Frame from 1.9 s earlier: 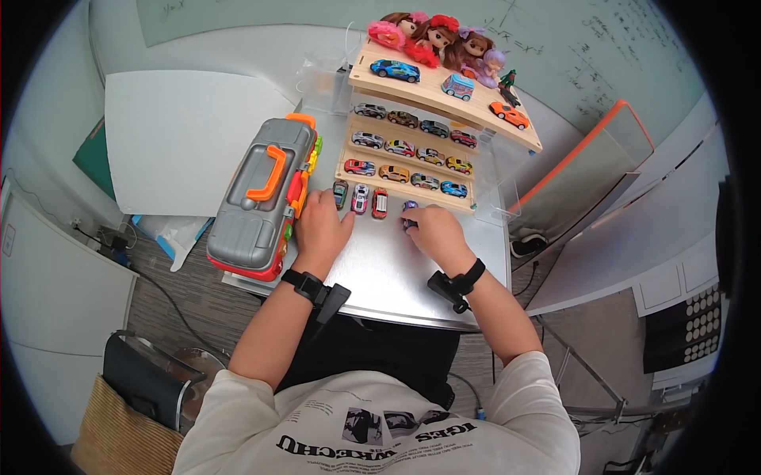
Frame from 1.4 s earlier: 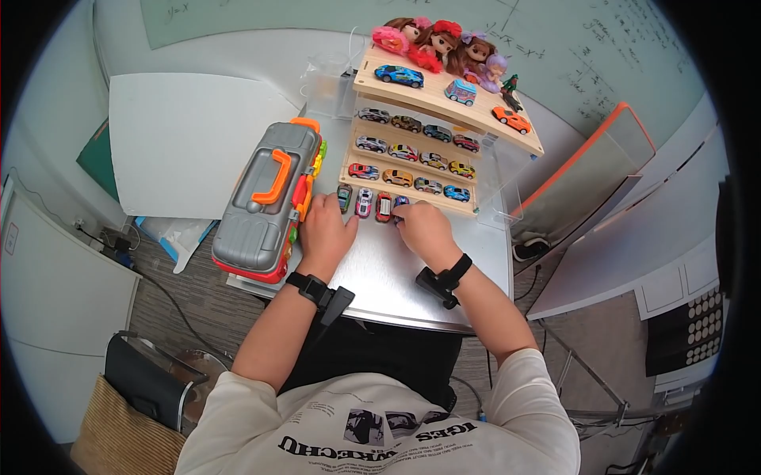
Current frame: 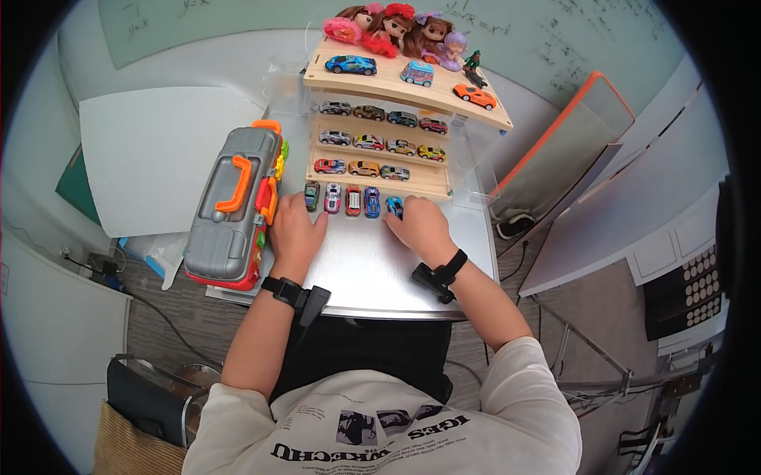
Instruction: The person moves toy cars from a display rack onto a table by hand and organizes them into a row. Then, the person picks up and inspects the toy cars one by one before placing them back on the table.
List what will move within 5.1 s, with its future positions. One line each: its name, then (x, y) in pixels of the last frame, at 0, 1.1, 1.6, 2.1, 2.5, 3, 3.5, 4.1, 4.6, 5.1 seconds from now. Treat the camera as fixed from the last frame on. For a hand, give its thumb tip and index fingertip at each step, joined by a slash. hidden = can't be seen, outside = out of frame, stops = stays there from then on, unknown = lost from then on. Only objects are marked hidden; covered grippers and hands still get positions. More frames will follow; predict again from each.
silver and green toy car: (395, 173) (395, 173) (395, 173) (395, 173) (395, 173) (397, 173) (392, 174) (412, 220) (411, 209) (409, 205)
right hand: (396, 219)/(409, 213) (396, 215)/(389, 212) (379, 215)/(372, 209) (376, 213)/(372, 211) (377, 213)/(372, 211) (406, 178)/(409, 173) (404, 178)/(401, 166) (412, 230)/(417, 216) (416, 224)/(410, 215) (416, 217)/(410, 217)

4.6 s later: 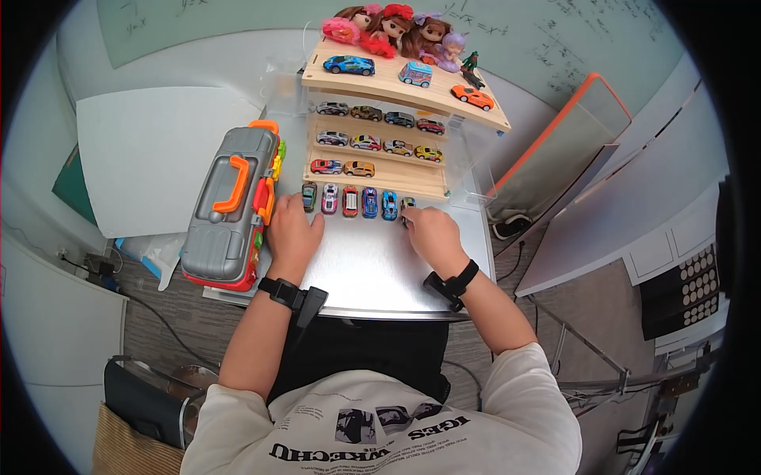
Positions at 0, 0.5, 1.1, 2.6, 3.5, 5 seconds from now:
yellow-orange toy car: (358, 169) (358, 169) (356, 168) (426, 207) stops
red and blue toy car: (326, 166) (326, 166) (326, 166) (326, 166) (326, 166) (412, 176)
right hand: (413, 225)/(407, 216) (413, 218)/(407, 217) (370, 174)/(370, 171) (429, 218)/(425, 218) (428, 219)/(423, 218) (414, 188)/(426, 187)

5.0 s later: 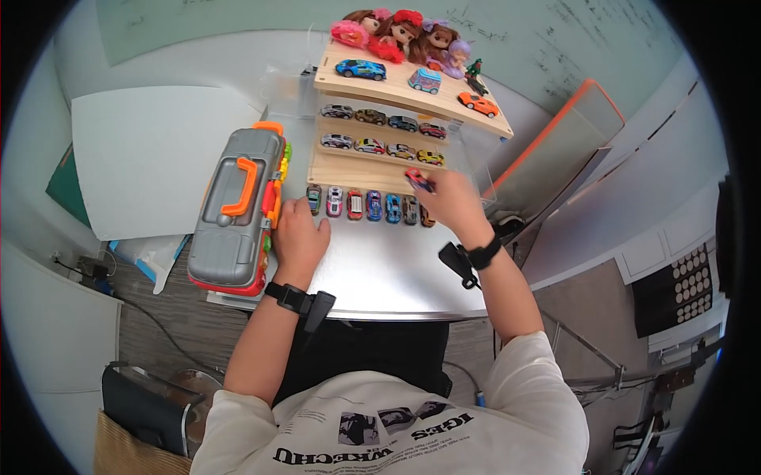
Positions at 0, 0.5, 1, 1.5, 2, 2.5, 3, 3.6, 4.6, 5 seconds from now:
yellow-orange toy car: (427, 214) (427, 214) (427, 214) (427, 214) (427, 214) (427, 214) (430, 212) (434, 212) (442, 210) (442, 210)
red and blue toy car: (419, 180) (451, 220) (450, 216) stops
right hand: (420, 192)/(430, 190) (451, 231)/(455, 225) (450, 225)/(446, 222) (450, 225)/(444, 219) (450, 224)/(444, 219) (452, 224)/(445, 217) (436, 227)/(429, 222) (438, 224)/(431, 223) (417, 223)/(412, 217) (418, 220)/(412, 216)

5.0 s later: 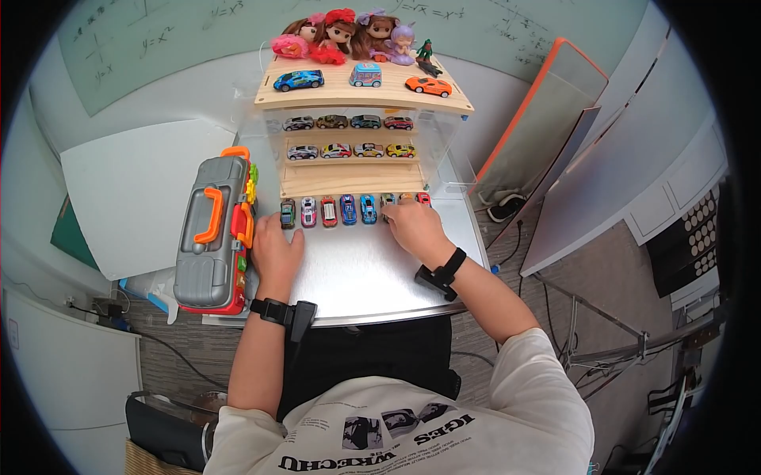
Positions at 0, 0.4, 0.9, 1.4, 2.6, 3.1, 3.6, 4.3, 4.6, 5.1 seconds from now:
left hand: (297, 231)/(277, 215) (298, 231)/(278, 214) (296, 231)/(279, 215) (296, 232)/(279, 215) (297, 231)/(278, 215) (297, 232)/(278, 215) (297, 231)/(278, 215) (296, 232)/(276, 214) (296, 232)/(276, 214) (313, 164)/(305, 146)
right hand: (394, 217)/(388, 213) (389, 217)/(383, 213) (378, 221)/(367, 218) (375, 219)/(366, 216) (348, 236)/(335, 222) (343, 234)/(328, 219) (333, 227)/(325, 219) (325, 238)/(328, 244) (333, 243)/(345, 249) (354, 237)/(366, 247)

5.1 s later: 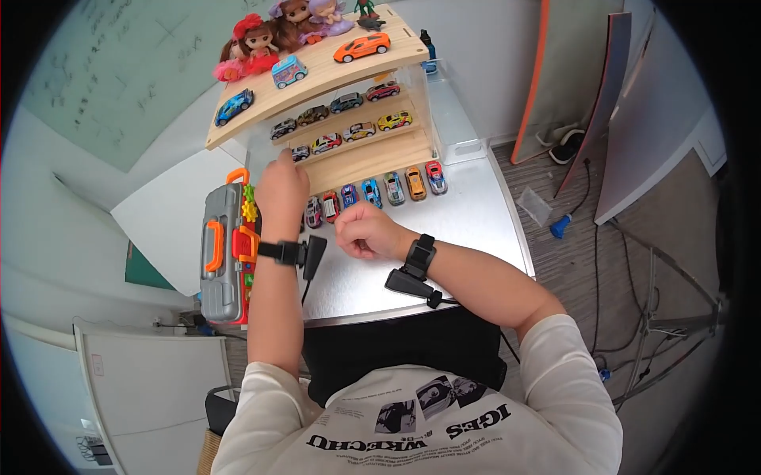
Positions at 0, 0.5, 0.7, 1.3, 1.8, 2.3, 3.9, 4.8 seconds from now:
white and black toy car: (297, 154) (298, 155) (295, 171) (300, 255) (297, 251) stops
left hand: (295, 168)/(285, 153) (307, 160)/(297, 147) (307, 170)/(296, 159) (302, 272)/(291, 253) (301, 258)/(286, 249) (302, 256)/(288, 249) (302, 254)/(287, 247) (335, 147)/(326, 130)
right hand: (338, 239)/(353, 246) (336, 234)/(350, 241) (339, 230)/(353, 238) (337, 227)/(350, 236) (337, 228)/(349, 236) (338, 228)/(349, 234) (337, 231)/(346, 237) (352, 199)/(374, 217)

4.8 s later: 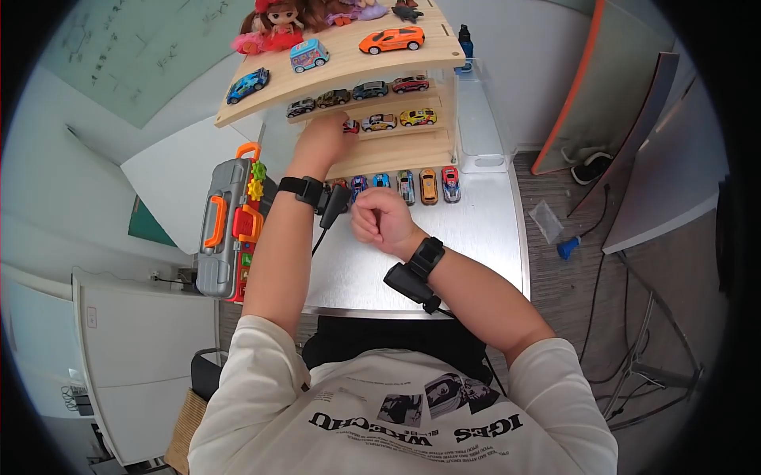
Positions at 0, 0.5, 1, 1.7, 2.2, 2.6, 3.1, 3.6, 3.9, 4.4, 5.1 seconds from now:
white, yellow and red toy car: (346, 126) (332, 254) (320, 240) (314, 230) stops
silver and gold toy car: (378, 122) (378, 122) (378, 122) (378, 122) (378, 122) (378, 122) (378, 122) (382, 121) (354, 174) (377, 275) (348, 245)
left hand: (352, 135)/(345, 116) (344, 267)/(338, 246) (329, 260)/(329, 242) (326, 249)/(324, 230) (324, 248)/(323, 229) (324, 248)/(323, 229) (319, 205)/(317, 185) (382, 132)/(380, 110) (354, 184)/(350, 164) (379, 285)/(376, 263) (356, 275)/(359, 257)
right hand: (360, 197)/(380, 219) (371, 182)/(387, 212) (361, 193)/(379, 218) unknown

